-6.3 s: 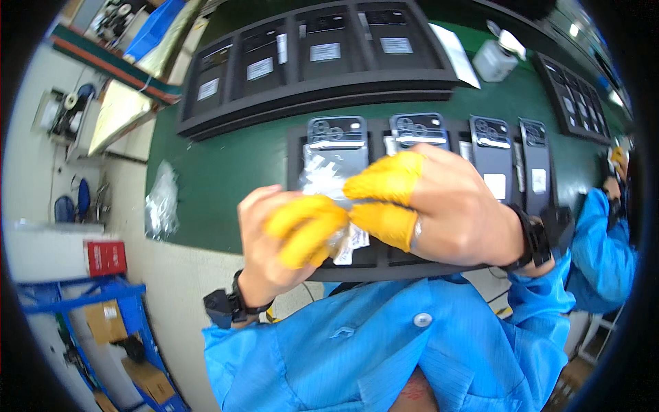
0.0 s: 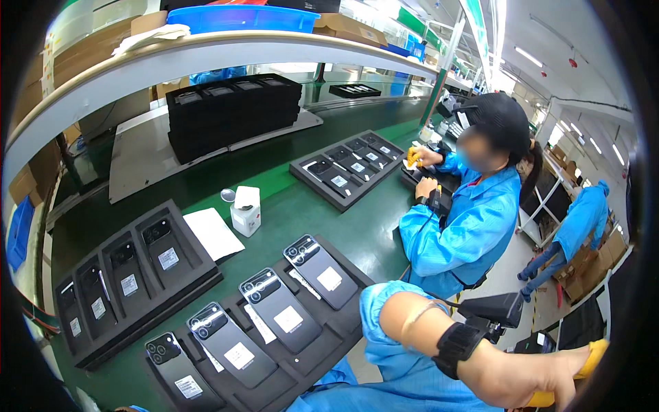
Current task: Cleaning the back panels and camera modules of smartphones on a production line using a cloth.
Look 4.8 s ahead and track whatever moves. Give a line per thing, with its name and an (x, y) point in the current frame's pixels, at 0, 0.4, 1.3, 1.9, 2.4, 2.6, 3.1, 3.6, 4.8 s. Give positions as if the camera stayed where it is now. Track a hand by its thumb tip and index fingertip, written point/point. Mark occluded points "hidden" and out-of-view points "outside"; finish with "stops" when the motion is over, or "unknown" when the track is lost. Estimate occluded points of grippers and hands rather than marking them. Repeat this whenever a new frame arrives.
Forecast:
small folded white cleaning cloth: (247, 197) (247, 197) (244, 196) (245, 196) (257, 228) (262, 241) (261, 249) (256, 269) (245, 282)

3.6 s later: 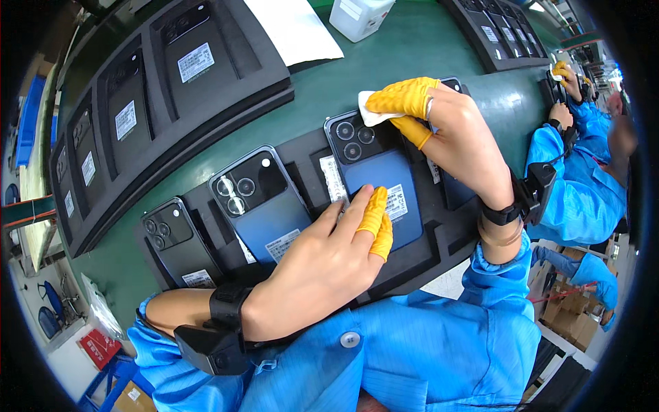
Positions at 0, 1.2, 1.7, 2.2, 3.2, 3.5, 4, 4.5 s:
small folded white cleaning cloth: (373, 108) (337, 123) (360, 114) (390, 101) (366, 118) (370, 120) (348, 161) (393, 150)
right hand: (392, 121)/(378, 102) (364, 140)/(355, 128) (379, 127)/(359, 109) (387, 92)/(372, 72) (385, 127)/(366, 113) (387, 123)/(367, 107) (373, 178)/(355, 161) (396, 159)/(384, 147)

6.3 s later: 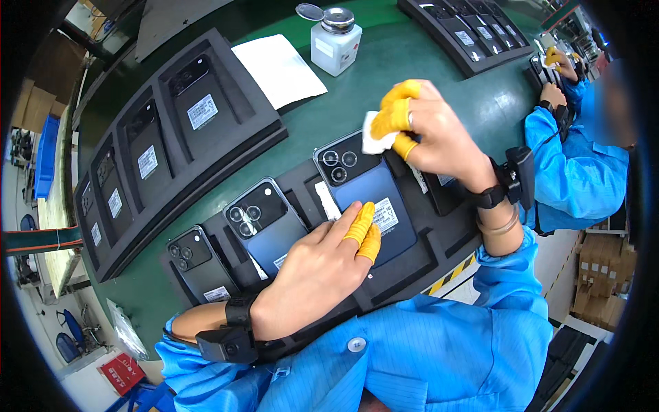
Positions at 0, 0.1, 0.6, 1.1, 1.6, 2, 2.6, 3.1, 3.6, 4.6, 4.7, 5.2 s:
small folded white cleaning cloth: (375, 134) (376, 121) (381, 127) (390, 165) (385, 143) (369, 153) (373, 151) (386, 141) (373, 127) (382, 172) (386, 126) (354, 183)
right hand: (394, 136)/(376, 131) (392, 129)/(378, 117) (394, 135)/(380, 125) (403, 166)/(390, 168) (398, 144)/(385, 139) (385, 154)/(373, 150) (396, 151)/(380, 149) (398, 141)/(392, 137) (388, 135)/(381, 130) (399, 166)/(389, 162) (407, 130)/(397, 121) (376, 196)/(375, 191)

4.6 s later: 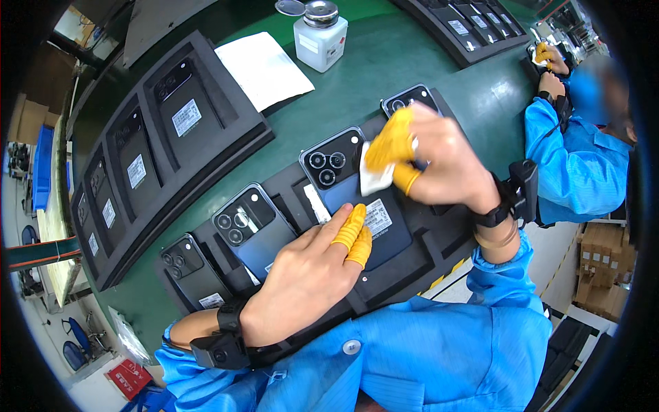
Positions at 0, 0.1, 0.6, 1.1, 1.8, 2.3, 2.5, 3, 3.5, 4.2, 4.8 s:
small folded white cleaning cloth: (374, 172) (377, 124) (345, 184) (363, 137) (355, 178) (330, 152) (368, 134) (374, 169) (349, 147) (385, 153) (360, 142)
right hand: (392, 166)/(381, 162) (399, 127)/(388, 119) (369, 197)/(367, 192) (386, 137)/(374, 129) (377, 182)/(372, 179) (351, 161)/(335, 150) (386, 133)/(374, 126) (394, 164)/(382, 159) (373, 165)/(368, 156) (400, 152)/(393, 151) (387, 148)/(374, 146)

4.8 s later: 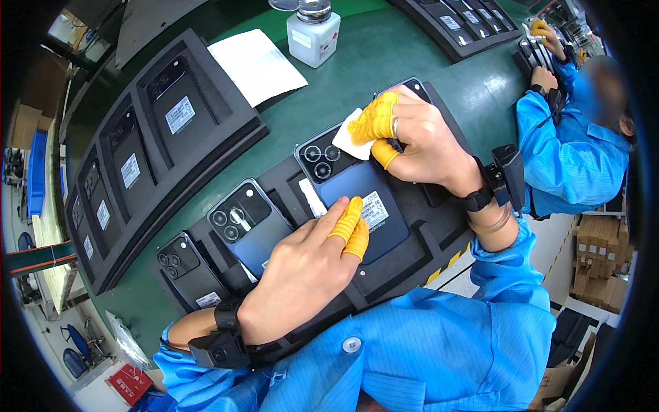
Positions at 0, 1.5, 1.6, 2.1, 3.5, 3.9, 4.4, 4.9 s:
small folded white cleaning cloth: (353, 136) (351, 136) (360, 156) (331, 146) (341, 130) (358, 117) (373, 162) (365, 116)
right hand: (380, 141)/(367, 139) (376, 139)/(361, 134) (389, 152)/(371, 151) (353, 154)/(342, 152) (363, 143)/(352, 134) (380, 115)/(368, 109) (395, 155)/(374, 151) (374, 111)/(358, 94)

